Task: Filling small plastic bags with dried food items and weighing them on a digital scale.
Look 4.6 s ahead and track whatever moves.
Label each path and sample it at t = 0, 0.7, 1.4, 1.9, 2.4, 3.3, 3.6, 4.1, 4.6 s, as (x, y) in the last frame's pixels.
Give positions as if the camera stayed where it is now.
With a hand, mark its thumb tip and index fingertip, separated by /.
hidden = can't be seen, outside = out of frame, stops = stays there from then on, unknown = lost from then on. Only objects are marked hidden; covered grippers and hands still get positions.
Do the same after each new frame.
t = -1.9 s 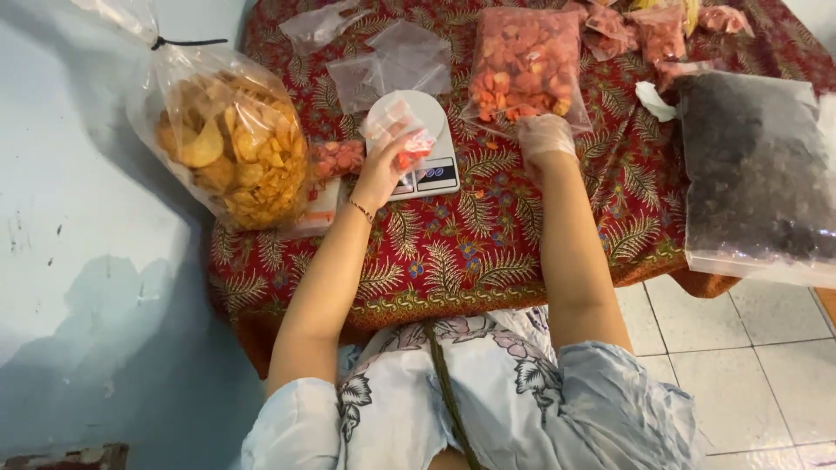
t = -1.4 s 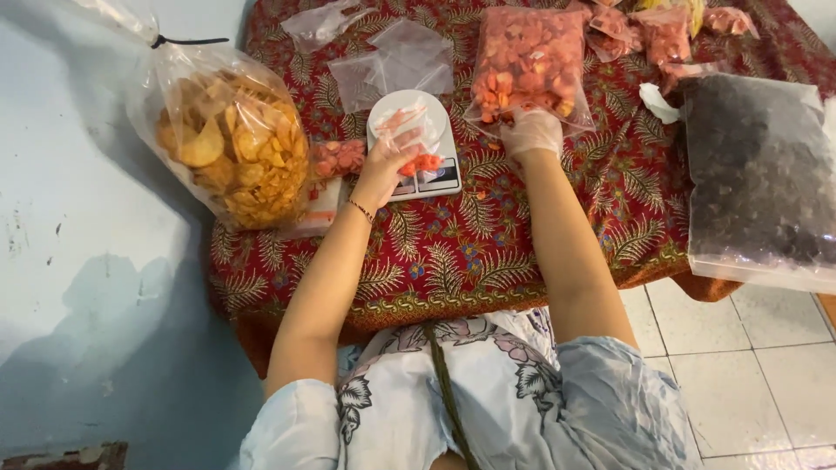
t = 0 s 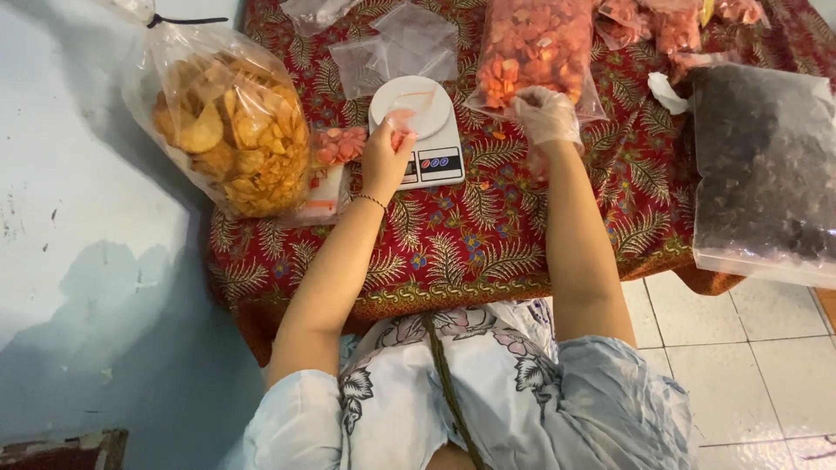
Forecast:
small clear zip bag with red snacks: (408, 117) (423, 133) (423, 134) (425, 134) (421, 120) (390, 102) stops
left hand: (413, 137)/(411, 118) (414, 142)/(419, 122) (417, 144)/(420, 123) (423, 152)/(422, 121) (423, 143)/(417, 125) (405, 131)/(398, 115) stops
right hand: (511, 104)/(513, 97) (460, 107)/(454, 114) (458, 115)/(449, 107) (445, 131)/(445, 129) (487, 98)/(476, 96) (527, 120)/(520, 118) (526, 122)/(524, 109) (526, 111)/(525, 108) (510, 112)/(520, 108)

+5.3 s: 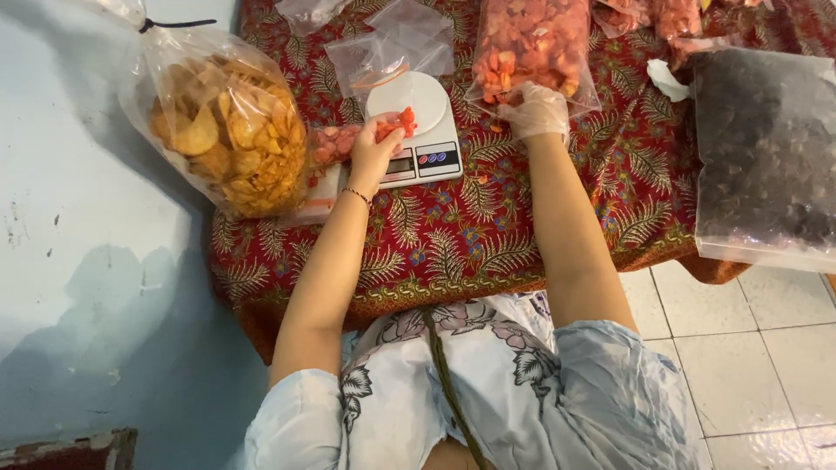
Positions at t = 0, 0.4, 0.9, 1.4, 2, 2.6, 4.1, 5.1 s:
small clear zip bag with red snacks: (387, 102) (387, 103) (387, 103) (387, 103) (387, 102) (390, 104) (422, 133) (424, 134)
left hand: (401, 133)/(399, 117) (400, 134)/(398, 118) (401, 134)/(399, 119) (400, 133)/(398, 118) (400, 133)/(399, 118) (402, 136)/(401, 119) (420, 150)/(417, 133) (420, 148)/(415, 132)
right hand: (504, 111)/(515, 104) (531, 89)/(532, 114) (519, 108)/(511, 90) (508, 104)/(510, 94) (517, 109)/(515, 94) (514, 102)/(517, 98) (459, 105)/(453, 103) (445, 128)/(446, 125)

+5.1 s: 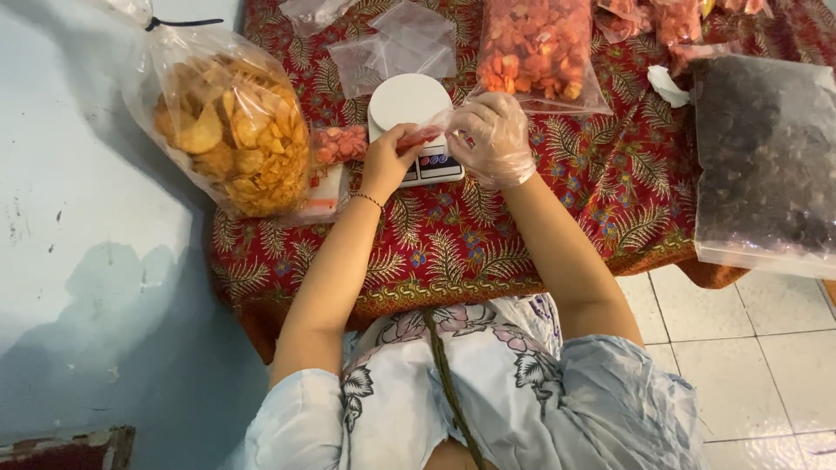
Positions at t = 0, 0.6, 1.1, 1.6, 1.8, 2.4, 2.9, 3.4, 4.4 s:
small clear zip bag with red snacks: (426, 133) (396, 103) (391, 102) (391, 98) (392, 98) (393, 99) (391, 100) (395, 105) (399, 109)
left hand: (422, 147)/(416, 131) (407, 133)/(406, 117) (395, 122)/(403, 117) (395, 118)/(395, 114) (395, 119)/(395, 115) (396, 119)/(396, 115) (397, 118)/(397, 112) (400, 125)/(398, 119) (403, 128)/(400, 121)
right hand: (448, 127)/(448, 124) (487, 88)/(484, 84) (557, 67)/(535, 99) (530, 111)/(524, 106) (517, 113)/(512, 102) (495, 111)/(509, 99) (500, 108)/(504, 102) (507, 108)/(507, 101) (506, 105)/(507, 111)

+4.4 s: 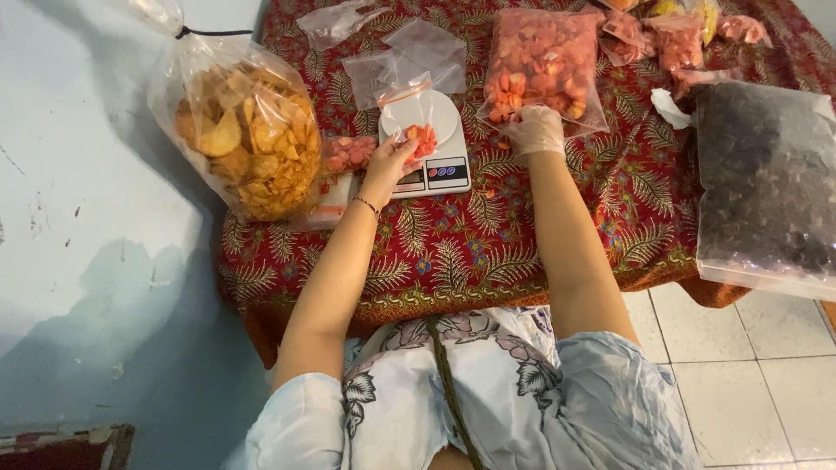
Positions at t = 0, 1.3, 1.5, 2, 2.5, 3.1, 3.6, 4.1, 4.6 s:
small clear zip bag with red snacks: (411, 120) (436, 144) (437, 145) (436, 149) (434, 147) (432, 148) (425, 142) (395, 113) (401, 114)
pinch of red dried snack pieces: hidden (504, 109) (498, 114) (452, 123) (444, 120) hidden hidden hidden hidden
left hand: (414, 138)/(412, 131) (431, 165)/(432, 148) (431, 165)/(430, 151) (436, 170)/(436, 154) (431, 168)/(438, 151) (430, 164)/(438, 148) (433, 161)/(433, 144) (407, 132)/(405, 129) (411, 136)/(408, 125)
right hand: (514, 120)/(516, 126) (499, 118)/(502, 94) (491, 121)/(495, 98) (451, 121)/(445, 105) (478, 109)/(446, 83) (445, 114)/(430, 99) (426, 108)/(427, 109) (529, 145)/(520, 142) (530, 132)/(523, 128)

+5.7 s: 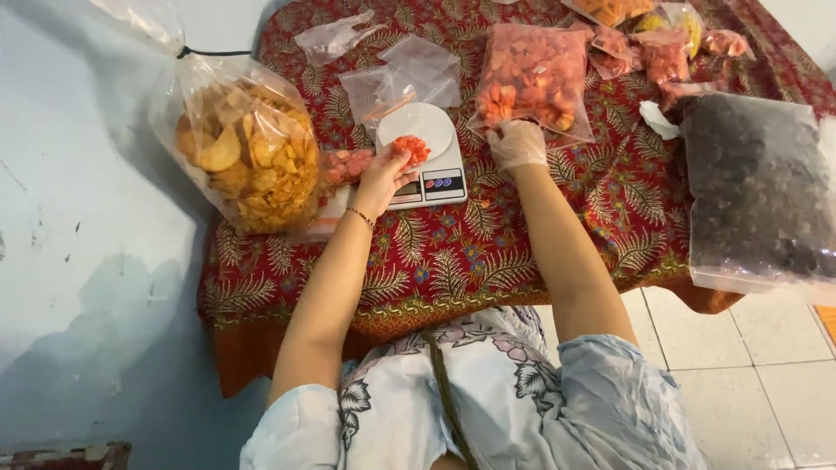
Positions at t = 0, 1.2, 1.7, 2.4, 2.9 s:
small clear zip bag with red snacks: (400, 131) (404, 131) (404, 134) (424, 151) (428, 155)
pinch of red dried snack pieces: hidden hidden hidden (491, 121) (447, 121)
left hand: (408, 151)/(407, 141) (411, 151)/(407, 140) (415, 154)/(410, 141) (427, 165)/(421, 153) (431, 172)/(431, 159)
right hand: (492, 135)/(498, 135) (513, 135)/(505, 128) (508, 139)/(507, 131) (493, 125)/(491, 110) (450, 126)/(442, 111)

